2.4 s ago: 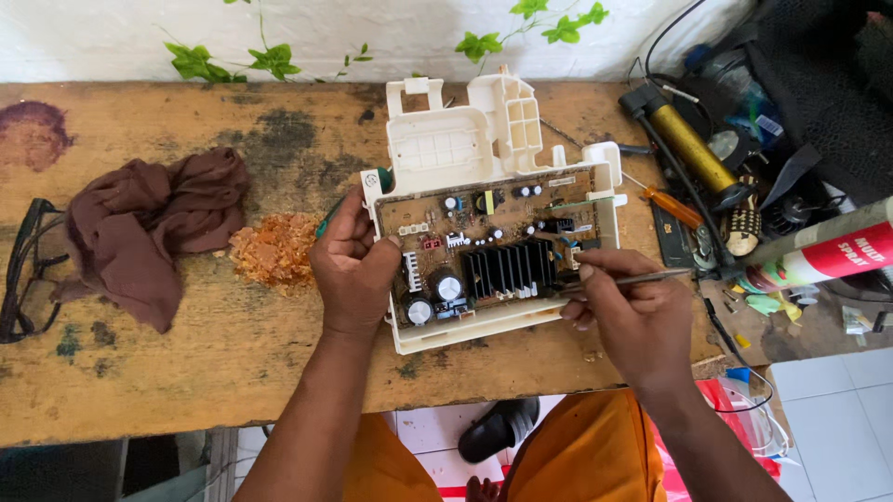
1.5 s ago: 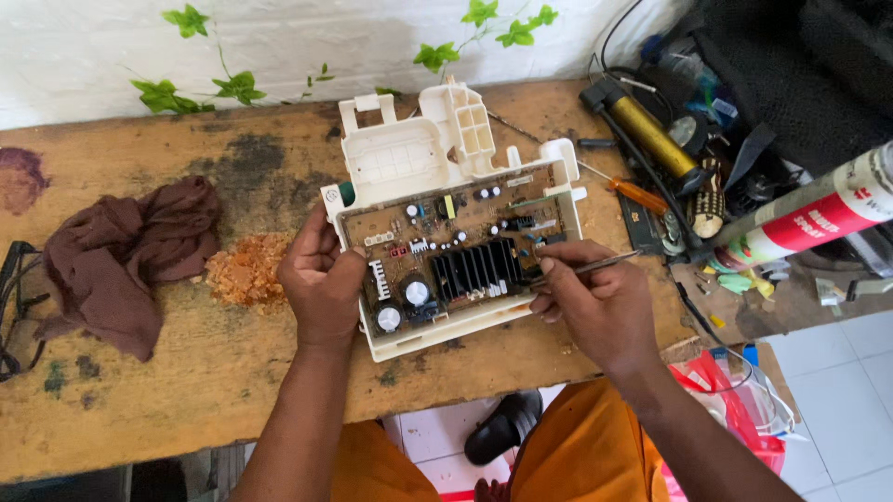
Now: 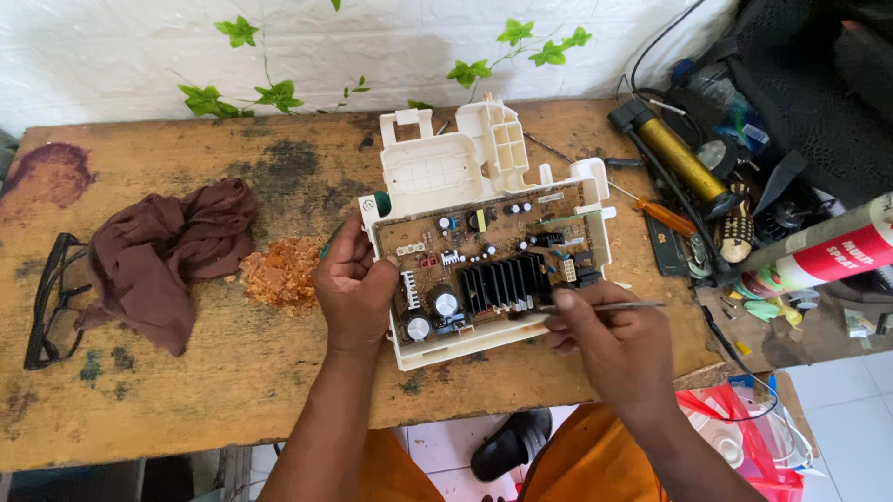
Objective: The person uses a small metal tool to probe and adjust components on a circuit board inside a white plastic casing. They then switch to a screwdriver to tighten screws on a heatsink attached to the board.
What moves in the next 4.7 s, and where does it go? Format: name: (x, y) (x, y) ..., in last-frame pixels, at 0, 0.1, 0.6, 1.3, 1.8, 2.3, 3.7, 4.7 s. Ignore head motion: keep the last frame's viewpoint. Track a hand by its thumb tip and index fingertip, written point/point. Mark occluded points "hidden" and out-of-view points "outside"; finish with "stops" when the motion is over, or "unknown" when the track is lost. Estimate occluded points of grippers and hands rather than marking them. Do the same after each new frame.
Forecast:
small metal spatula tool: (603, 308) (614, 308) (580, 340) (575, 309) (563, 325) (581, 301) (558, 286) (596, 297)
right hand: (561, 294)/(551, 322) (585, 292)/(574, 312) (547, 345)/(538, 336) (545, 317)/(538, 320) (552, 335)/(545, 328) (552, 313)/(546, 318) (535, 299)/(559, 335) (568, 313)/(560, 312)

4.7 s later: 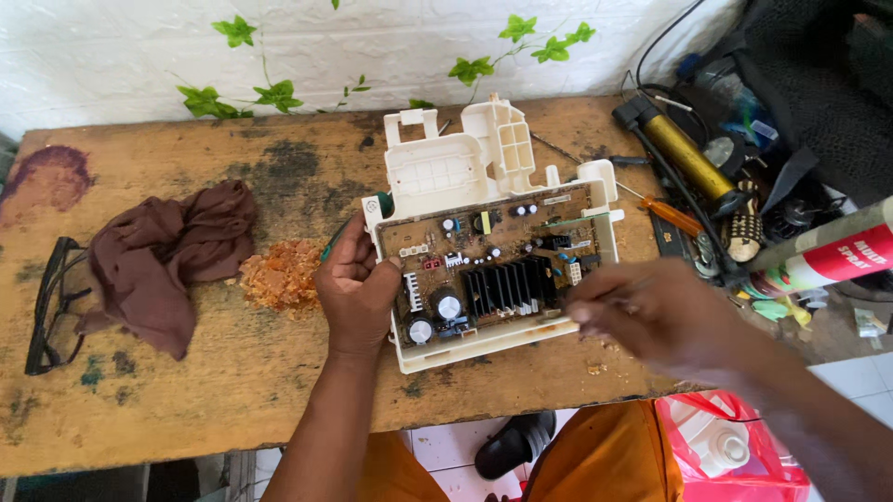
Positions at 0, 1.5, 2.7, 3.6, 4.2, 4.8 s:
small metal spatula tool: (600, 298) (695, 335) (689, 262) (664, 252) (679, 284) (689, 339)
left hand: (393, 255)/(371, 208) (390, 265)/(362, 210) (386, 283)/(348, 214) (402, 281)/(359, 213) stops
right hand: (572, 315)/(564, 314) (678, 328)/(644, 334) (652, 247)/(651, 254) (635, 231)/(634, 244) (650, 258)/(643, 276) (656, 313)/(652, 325)

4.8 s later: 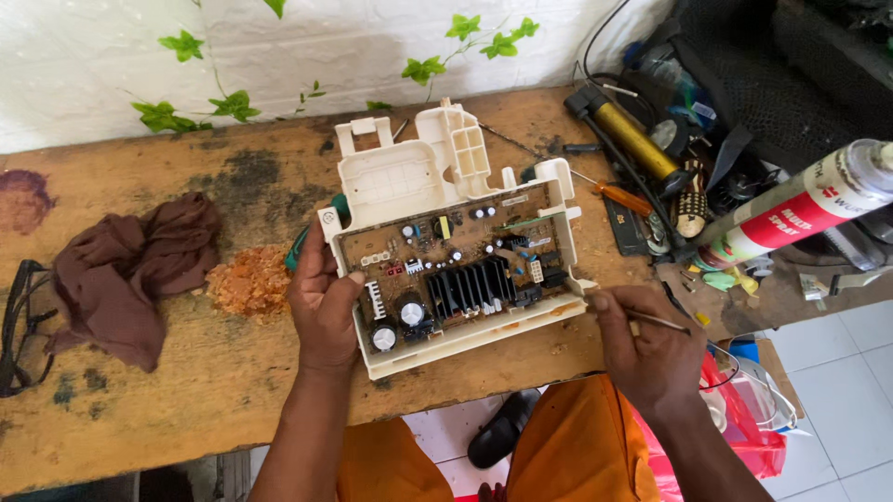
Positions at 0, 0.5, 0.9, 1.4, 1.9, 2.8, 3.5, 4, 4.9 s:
small metal spatula tool: (633, 314) (637, 289) (642, 273) (636, 310) (546, 334) (555, 306) (532, 313) (524, 305) (584, 268)
right hand: (603, 292)/(601, 303) (603, 278)/(598, 289) (608, 268)/(607, 279) (617, 310)/(608, 323) (515, 338)/(516, 335) (546, 300)/(533, 319) (504, 318)/(494, 330) (484, 299)/(483, 294) (541, 260)/(544, 268)

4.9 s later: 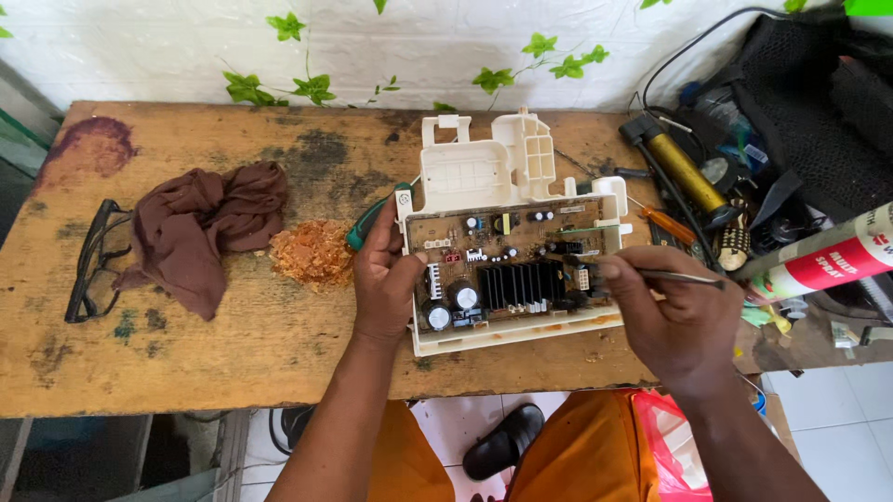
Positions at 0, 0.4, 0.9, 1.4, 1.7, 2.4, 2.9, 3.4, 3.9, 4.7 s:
white plastic casing with circuit board: (513, 259) (513, 259) (518, 258) (525, 263) (526, 263) (534, 265) (543, 278) stops
small metal spatula tool: (649, 273) (642, 288) (700, 327) (688, 314) (673, 314) (676, 320) (667, 311) (679, 306) (664, 307) (666, 295)
left hand: (421, 255)/(398, 196) (420, 253)/(398, 195) (419, 255)/(397, 196) (416, 254)/(401, 201) (416, 252)/(402, 202) (419, 272)/(402, 216) (419, 274)/(408, 219) (424, 259)/(405, 223) (373, 233)/(353, 190) (388, 223)/(365, 196)
right hand: (608, 261)/(607, 270) (603, 285)/(610, 324) (673, 303)/(650, 330) (663, 303)/(657, 318) (648, 305)/(654, 291) (648, 305)/(647, 288) (647, 310)/(647, 292) (655, 305)/(657, 286) (651, 305)/(650, 290) (646, 294)/(650, 287)

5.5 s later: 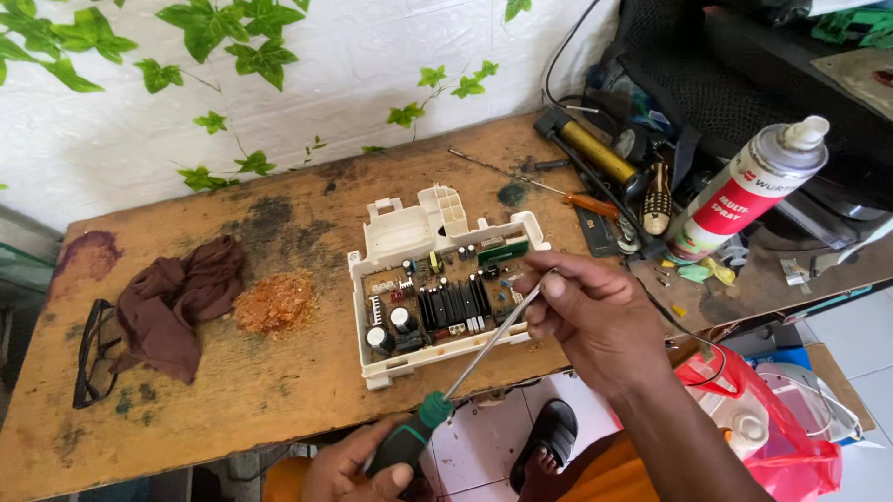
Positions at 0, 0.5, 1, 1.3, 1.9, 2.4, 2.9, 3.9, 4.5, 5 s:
green and black handled screwdriver: (407, 439) (440, 476) outside (442, 446) (603, 195) (541, 176) (498, 189) (480, 193) (472, 197) (485, 188)
left hand: (409, 465)/(411, 423) (383, 487)/(452, 472) outside/(391, 488) (432, 486)/(426, 411) (436, 334)/(414, 283) (430, 326)/(426, 300) stops
right hand: (547, 285)/(531, 258) (536, 322)/(541, 292) (471, 479)/(459, 453) (457, 484)/(441, 437) (503, 264)/(503, 232) (472, 246)/(479, 232) (458, 249)/(483, 235) (452, 258)/(476, 243) (455, 259)/(476, 240) (460, 251)/(490, 248)

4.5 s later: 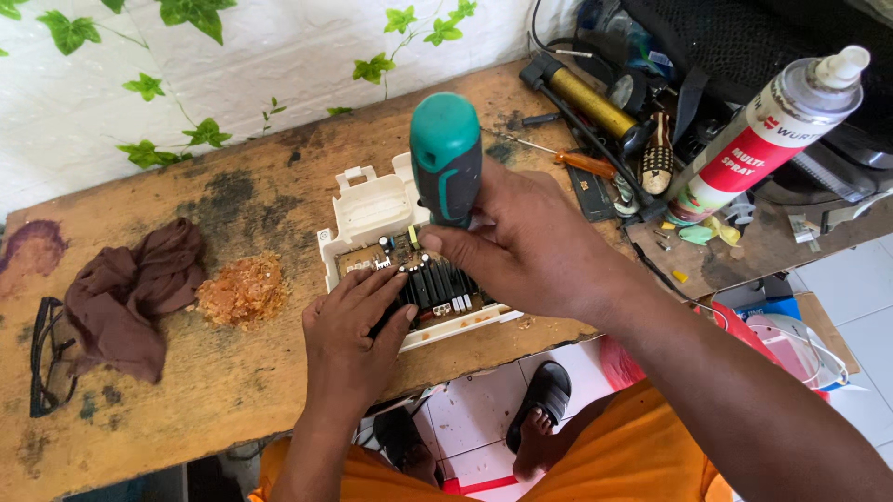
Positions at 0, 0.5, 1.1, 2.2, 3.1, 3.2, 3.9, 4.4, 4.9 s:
green and black handled screwdriver: (446, 162) (460, 150) (486, 150) (406, 180) (380, 212) (377, 203) (408, 190) (411, 187) (407, 164)
left hand: (409, 311)/(405, 278) (411, 310)/(407, 277) (404, 318)/(393, 270) (405, 312)/(405, 277) (409, 314)/(403, 265) (409, 313)/(407, 262) (320, 298)/(320, 271) (327, 299)/(326, 275) (379, 301)/(381, 257)
right hand: (429, 237)/(453, 213) (435, 229)/(470, 223) (428, 235)/(428, 218) (363, 258)/(391, 259) (355, 282)/(386, 277) (344, 282)/(388, 276) (369, 268)/(380, 259) (370, 266)/(381, 251) (372, 249)/(405, 240)

